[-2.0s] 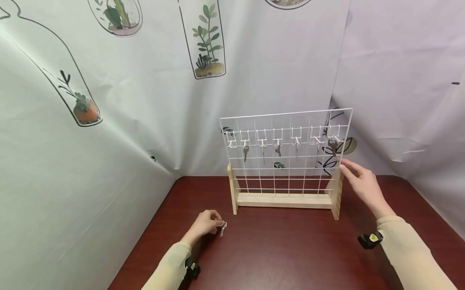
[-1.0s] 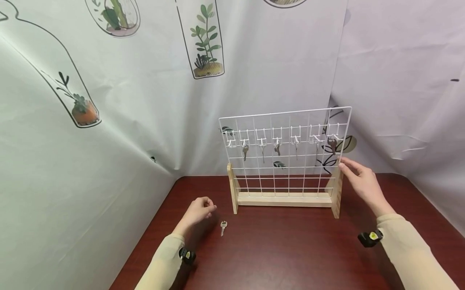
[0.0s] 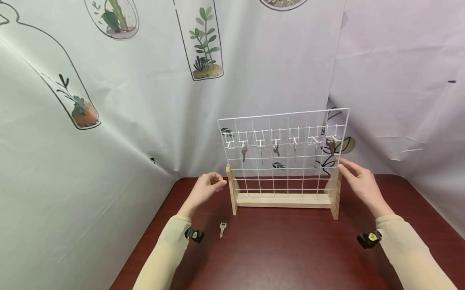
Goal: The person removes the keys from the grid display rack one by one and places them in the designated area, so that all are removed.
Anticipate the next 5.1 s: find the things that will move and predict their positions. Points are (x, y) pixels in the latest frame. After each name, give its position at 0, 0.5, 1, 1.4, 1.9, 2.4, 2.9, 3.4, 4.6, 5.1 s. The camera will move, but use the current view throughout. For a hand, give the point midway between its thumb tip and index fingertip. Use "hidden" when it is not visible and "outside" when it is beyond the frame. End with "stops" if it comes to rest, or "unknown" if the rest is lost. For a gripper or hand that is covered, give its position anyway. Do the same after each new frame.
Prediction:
left hand: (221, 185) (227, 172) (231, 165) (233, 160) (238, 157) (244, 153) (245, 156) (244, 157) stops

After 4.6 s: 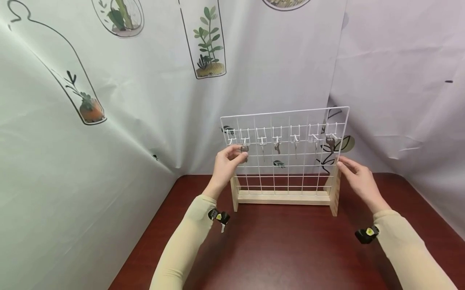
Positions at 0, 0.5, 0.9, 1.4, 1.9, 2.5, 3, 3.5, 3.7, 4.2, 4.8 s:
silver key: (245, 151) (244, 151) (241, 157) (237, 164) (234, 173) (234, 183) (235, 191) (236, 199) (237, 202) (237, 211) (239, 220)
left hand: (244, 151) (243, 153) (240, 158) (235, 167) (233, 177) (232, 187) (232, 193) (234, 202) (234, 205) (235, 214) (236, 222)

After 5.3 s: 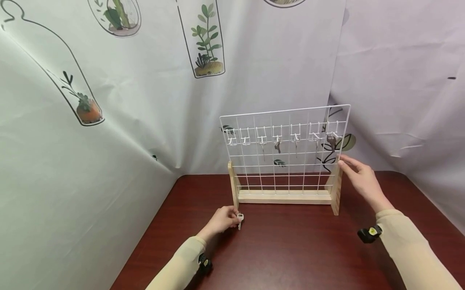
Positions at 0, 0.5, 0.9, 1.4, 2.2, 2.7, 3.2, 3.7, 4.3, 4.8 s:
left hand: (237, 222) (238, 223) (238, 224) (238, 225) (236, 225) (235, 224) (237, 218) (236, 206) (239, 183) (242, 174)

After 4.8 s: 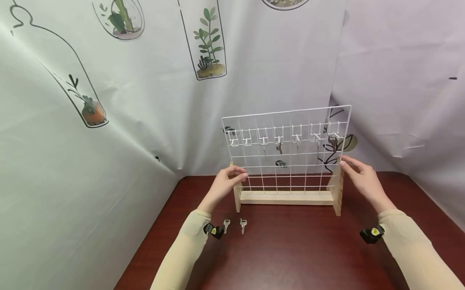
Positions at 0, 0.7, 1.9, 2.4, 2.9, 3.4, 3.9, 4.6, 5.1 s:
silver key: (264, 149) (264, 149) (264, 149) (264, 149) (266, 150) (265, 152) (263, 152) (262, 159) (258, 175)
left hand: (244, 175) (237, 177) (254, 163) (264, 153) (266, 150) (264, 149) (263, 148) (261, 154) (256, 170)

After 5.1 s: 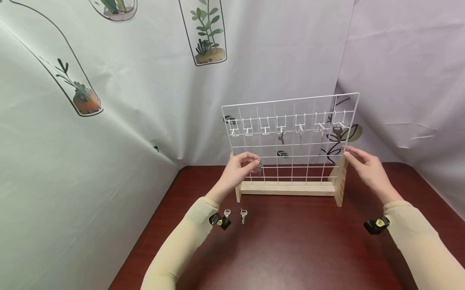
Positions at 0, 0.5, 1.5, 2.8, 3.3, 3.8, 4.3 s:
silver key: (259, 167) (256, 181) (258, 202) (258, 213) stops
left hand: (257, 162) (254, 178) (256, 200) (255, 210) (256, 213) stops

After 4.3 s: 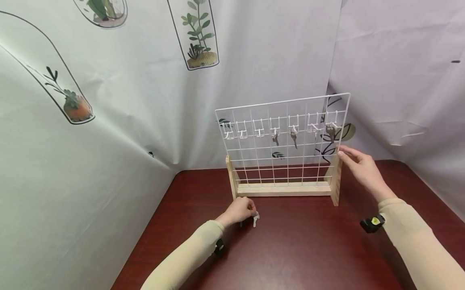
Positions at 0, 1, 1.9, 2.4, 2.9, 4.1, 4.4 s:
left hand: (253, 217) (253, 217) (258, 194) (265, 172) (274, 150) (276, 137) (275, 137)

